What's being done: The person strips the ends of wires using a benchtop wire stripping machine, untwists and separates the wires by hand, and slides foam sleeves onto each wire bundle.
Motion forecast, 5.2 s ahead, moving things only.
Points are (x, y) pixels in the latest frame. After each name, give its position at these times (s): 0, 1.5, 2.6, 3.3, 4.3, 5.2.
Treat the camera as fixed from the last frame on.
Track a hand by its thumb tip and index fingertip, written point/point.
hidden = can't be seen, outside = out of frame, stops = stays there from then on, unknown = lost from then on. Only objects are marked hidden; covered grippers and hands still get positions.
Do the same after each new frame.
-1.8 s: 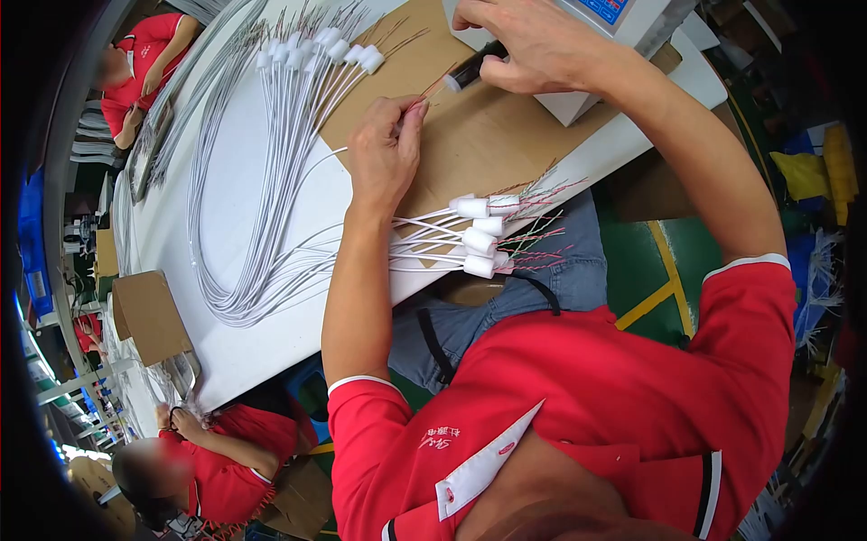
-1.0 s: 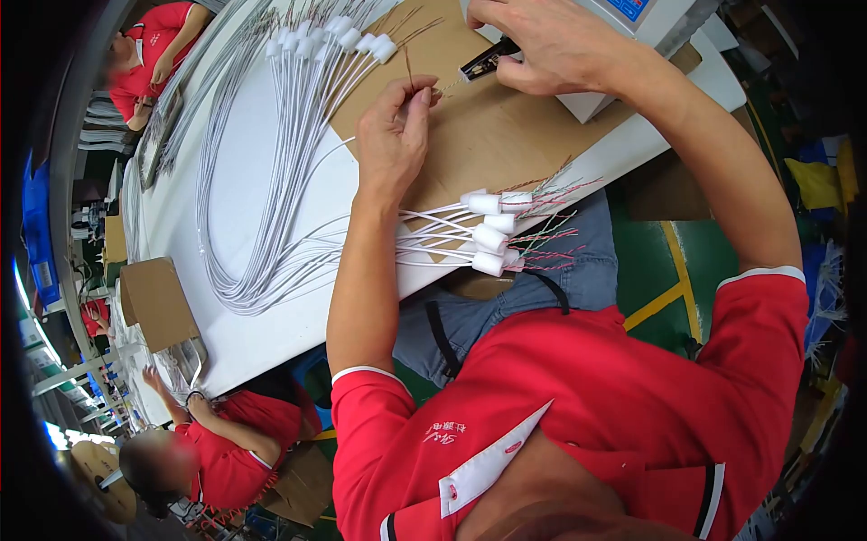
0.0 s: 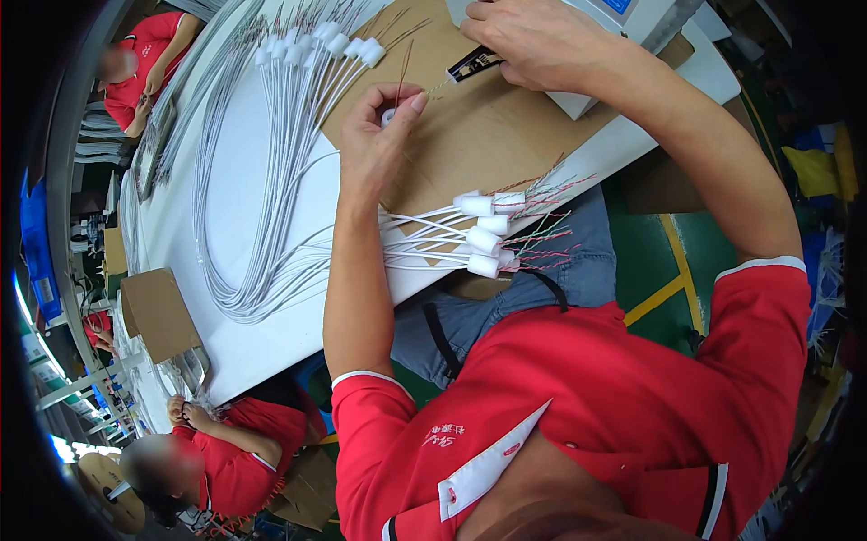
white cable with foam sleeve: (389, 116) (416, 121) (414, 119) (405, 133) (414, 123) (523, 288)
left hand: (421, 95)/(416, 94) (433, 98)/(435, 89) (447, 103)/(439, 91) (411, 154)/(410, 129) (422, 143)/(410, 135) (343, 117)/(327, 110)
right hand: (502, 47)/(495, 41) (495, 44)/(492, 44) (498, 67)/(484, 26) (495, 41)/(483, 31) (427, 75)/(418, 78) (563, 276)/(556, 271)

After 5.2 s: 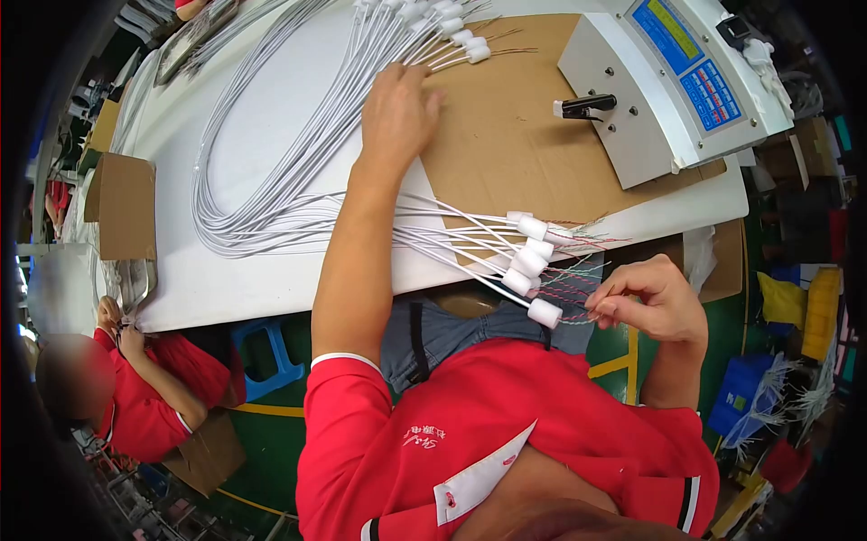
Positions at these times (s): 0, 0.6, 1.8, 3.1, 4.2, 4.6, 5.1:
white cable with foam sleeve: hidden hidden hidden hidden (497, 61) (507, 29) (550, 137)
left hand: (439, 92)/(426, 78) (416, 78)/(412, 69) (397, 79)/(392, 75) (425, 88)/(417, 76) (437, 89)/(429, 86) (429, 76)/(425, 67) (554, 152)/(573, 99)
right hand: (602, 308)/(597, 303) (609, 206)/(605, 189) (571, 187)/(564, 156) (578, 192)/(571, 168) (603, 205)/(599, 183) (586, 190)/(582, 167) (573, 131)/(564, 126)

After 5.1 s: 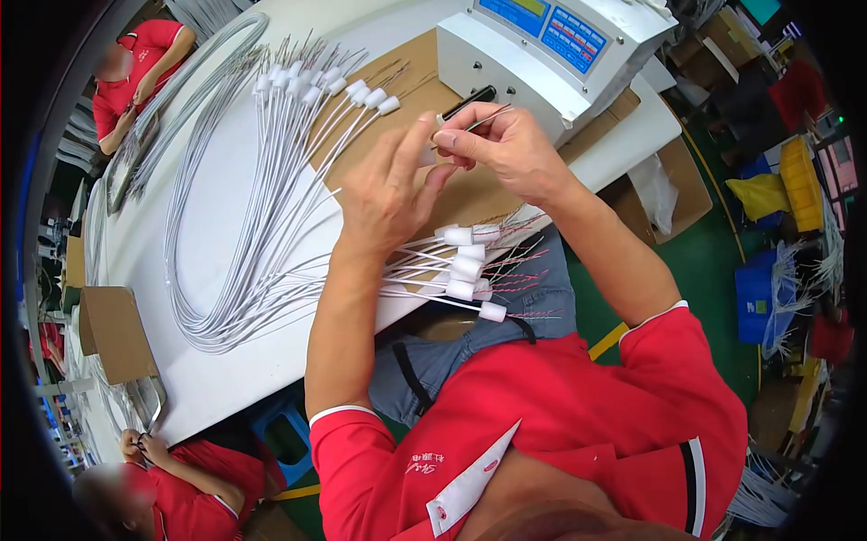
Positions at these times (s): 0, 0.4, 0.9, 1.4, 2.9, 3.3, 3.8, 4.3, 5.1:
white cable with foam sleeve: (427, 153) (429, 154) (428, 154) (423, 161) (400, 166) (398, 167) (401, 166) (410, 177) (401, 153)
left hand: (441, 163)/(429, 111) (442, 159)/(433, 116) (438, 158)/(432, 120) (429, 162)/(430, 139) (430, 147)/(424, 143) (438, 152)/(425, 141) (425, 146)/(417, 138) (432, 152)/(432, 144) (425, 137)/(421, 134)
right hand: (442, 138)/(437, 137) (487, 123)/(483, 94) (464, 118)/(470, 88) (479, 103)/(468, 77) (462, 120)/(451, 104) (459, 117)/(446, 97) (454, 121)/(442, 104) (476, 132)/(470, 117) (481, 101)/(479, 98)

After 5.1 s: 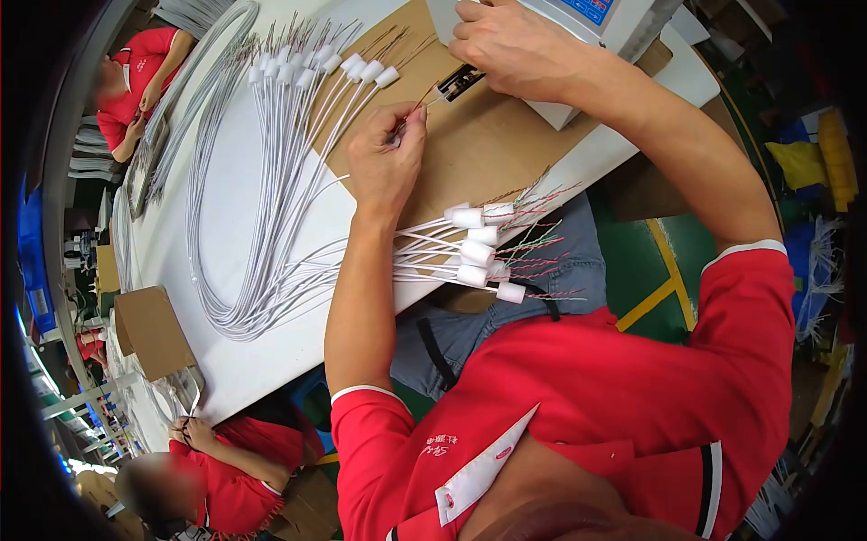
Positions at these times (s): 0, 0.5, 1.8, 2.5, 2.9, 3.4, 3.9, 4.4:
left hand: (420, 112)/(417, 109) (422, 109)/(418, 105) (409, 107)/(412, 96) (412, 100)/(410, 102) (407, 121)/(398, 91) (404, 133)/(380, 73) (411, 122)/(390, 87) (412, 104)/(409, 101)
right hand: (481, 64)/(479, 61) (483, 63)/(475, 56) (477, 71)/(460, 44) (495, 79)/(473, 52) (477, 88)/(464, 59) (414, 123)/(411, 114) (414, 91)/(415, 81) (427, 67)/(425, 53)

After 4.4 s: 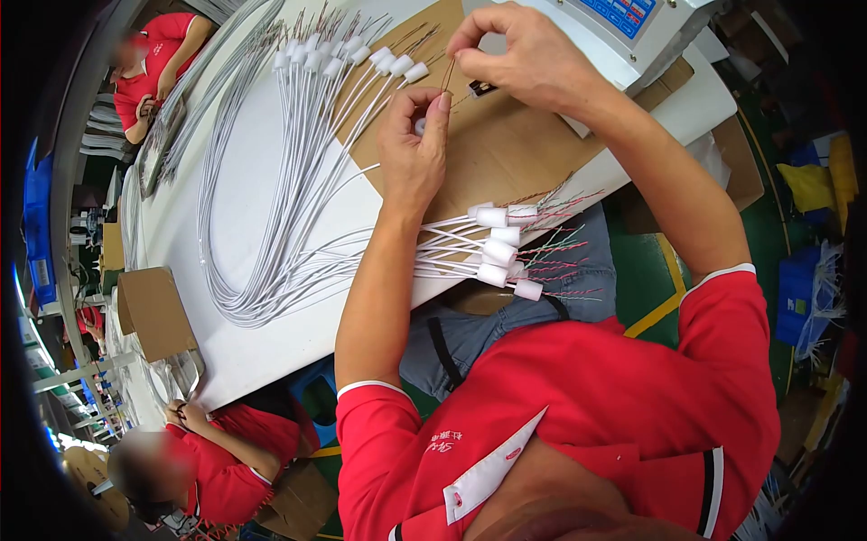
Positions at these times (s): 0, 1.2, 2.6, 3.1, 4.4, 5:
white cable with foam sleeve: (423, 126) (438, 138) (436, 128) (425, 134) (432, 120) (471, 130)
left hand: (445, 99)/(441, 97) (460, 114)/(460, 106) (463, 109)/(458, 104) (446, 143)/(433, 132) (424, 143)/(426, 151) (372, 125)/(355, 118)
right hand: (466, 64)/(464, 50) (516, 62)/(514, 61) (513, 72)/(496, 40) (515, 77)/(501, 47) (413, 113)/(415, 109) (473, 104)/(469, 103)

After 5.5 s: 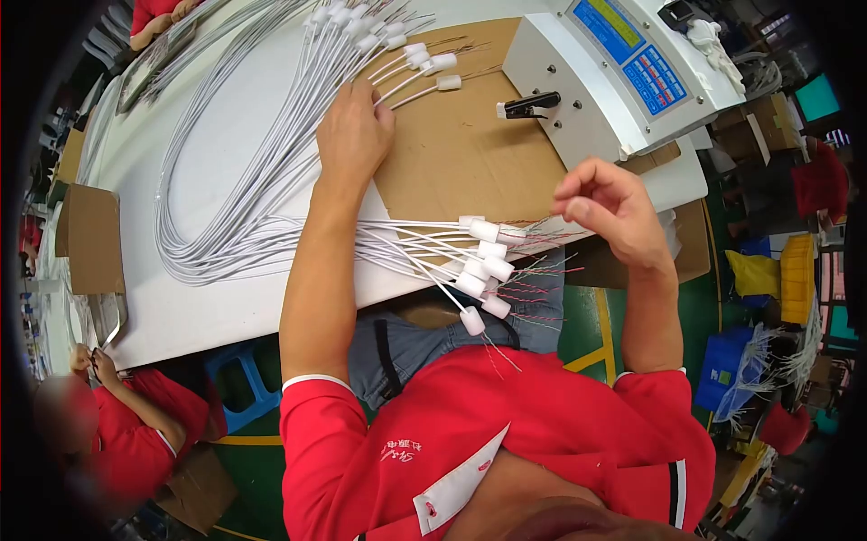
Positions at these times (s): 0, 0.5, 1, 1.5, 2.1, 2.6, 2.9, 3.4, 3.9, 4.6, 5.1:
white cable with foam sleeve: (442, 62) (489, 127) (490, 140) (485, 137) (479, 136) (460, 131) (450, 135) (450, 144) (447, 136) stops
left hand: (377, 105)/(374, 96) (498, 150)/(501, 89) (493, 150)/(507, 103) (494, 148)/(497, 99) (490, 143)/(498, 107) (489, 135)/(491, 109) (484, 137)/(484, 123) (479, 127)/(488, 116) (484, 124)/(482, 118) (479, 125)/(477, 124) (477, 123)/(471, 122)
right hand: (567, 204)/(559, 191) (521, 121)/(514, 118) (558, 120)/(556, 100) (556, 131)/(579, 94) (541, 163)/(548, 140) (538, 155)/(556, 127) (547, 129)/(553, 104) (530, 113)/(531, 93) (526, 120)/(529, 99) (551, 105)/(548, 97) (549, 103)/(545, 98)

